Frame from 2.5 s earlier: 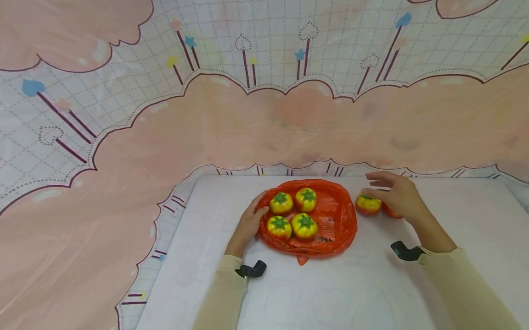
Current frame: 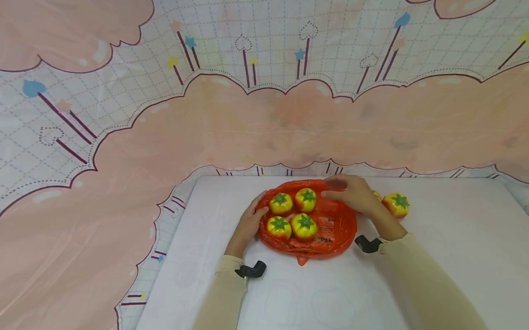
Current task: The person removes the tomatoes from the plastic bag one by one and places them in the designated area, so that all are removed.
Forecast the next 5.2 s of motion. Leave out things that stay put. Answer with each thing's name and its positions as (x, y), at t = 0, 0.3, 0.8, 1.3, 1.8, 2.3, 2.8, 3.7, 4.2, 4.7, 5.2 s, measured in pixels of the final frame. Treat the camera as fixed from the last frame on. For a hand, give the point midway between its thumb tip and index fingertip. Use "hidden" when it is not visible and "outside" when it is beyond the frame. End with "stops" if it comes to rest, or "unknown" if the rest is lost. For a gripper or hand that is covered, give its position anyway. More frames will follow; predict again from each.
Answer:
yellow and red tomato: (306, 200) (306, 200) (306, 200) (306, 200) (306, 200) (306, 200) (306, 200) (307, 199) (310, 193) (318, 190) (326, 190)
right hand: (318, 189) (315, 189) (308, 190) (302, 191) (299, 192) (297, 192) (296, 195) (297, 193) (300, 189) (308, 186) (316, 186)

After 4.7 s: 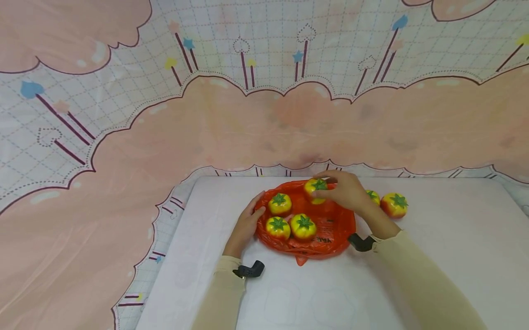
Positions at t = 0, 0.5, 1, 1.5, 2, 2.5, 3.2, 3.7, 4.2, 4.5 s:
yellow and red tomato: (316, 191) (324, 191) (333, 192) (345, 196) (356, 196) (364, 196) (380, 196) (391, 197) (400, 197) (408, 197)
right hand: (306, 186) (315, 187) (324, 188) (336, 190) (347, 191) (356, 191) (374, 189) (385, 189) (395, 189) (403, 188)

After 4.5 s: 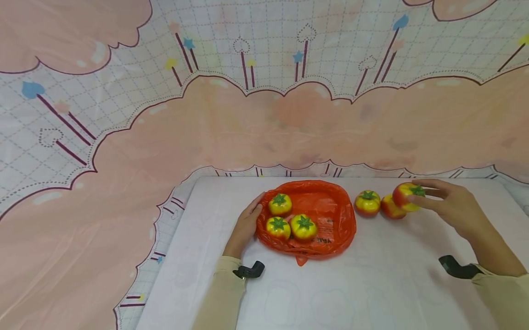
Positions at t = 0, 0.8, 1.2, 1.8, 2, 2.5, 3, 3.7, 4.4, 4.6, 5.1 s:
yellow and red tomato: (408, 197) (420, 198) (420, 201) (422, 203) (422, 203) (423, 206) stops
right hand: (403, 188) (417, 189) (418, 192) (420, 194) (421, 194) (422, 197) stops

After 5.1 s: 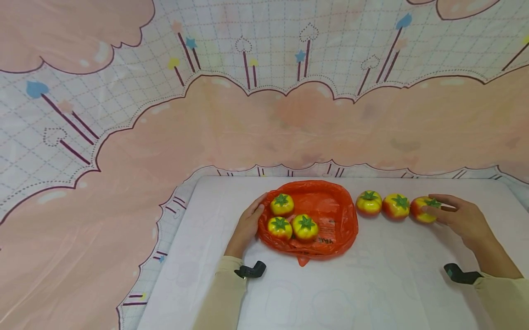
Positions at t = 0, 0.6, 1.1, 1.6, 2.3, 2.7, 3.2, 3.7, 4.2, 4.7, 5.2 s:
right hand: (423, 200) (425, 198) (428, 194) (428, 187) (410, 181) (395, 181) (376, 183) (360, 186) (345, 191) (333, 195) (324, 200)

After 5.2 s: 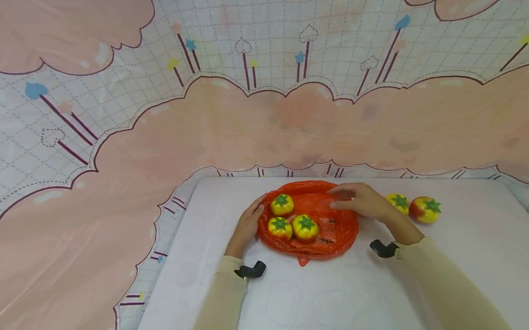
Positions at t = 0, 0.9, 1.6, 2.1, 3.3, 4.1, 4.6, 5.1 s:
yellow and red tomato: (305, 228) (305, 228) (305, 228) (305, 228) (305, 229) (305, 228) (309, 225) (315, 221)
right hand: (324, 200) (308, 206) (299, 212) (295, 216) (291, 222) (292, 221) (296, 218) (301, 213)

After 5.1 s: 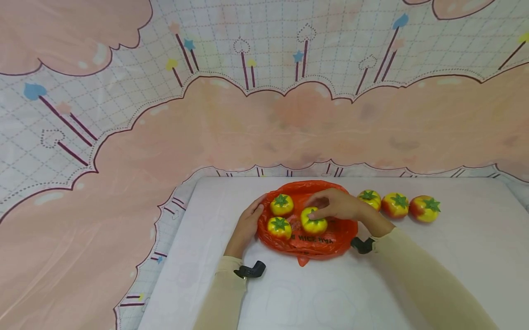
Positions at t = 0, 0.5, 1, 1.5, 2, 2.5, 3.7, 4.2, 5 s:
yellow and red tomato: (314, 221) (319, 219) (325, 217) (336, 217) (345, 216) (354, 218) (371, 222) (374, 225) (374, 229)
right hand: (301, 212) (307, 209) (313, 208) (323, 207) (332, 206) (342, 207) (360, 212) (365, 214) (365, 218)

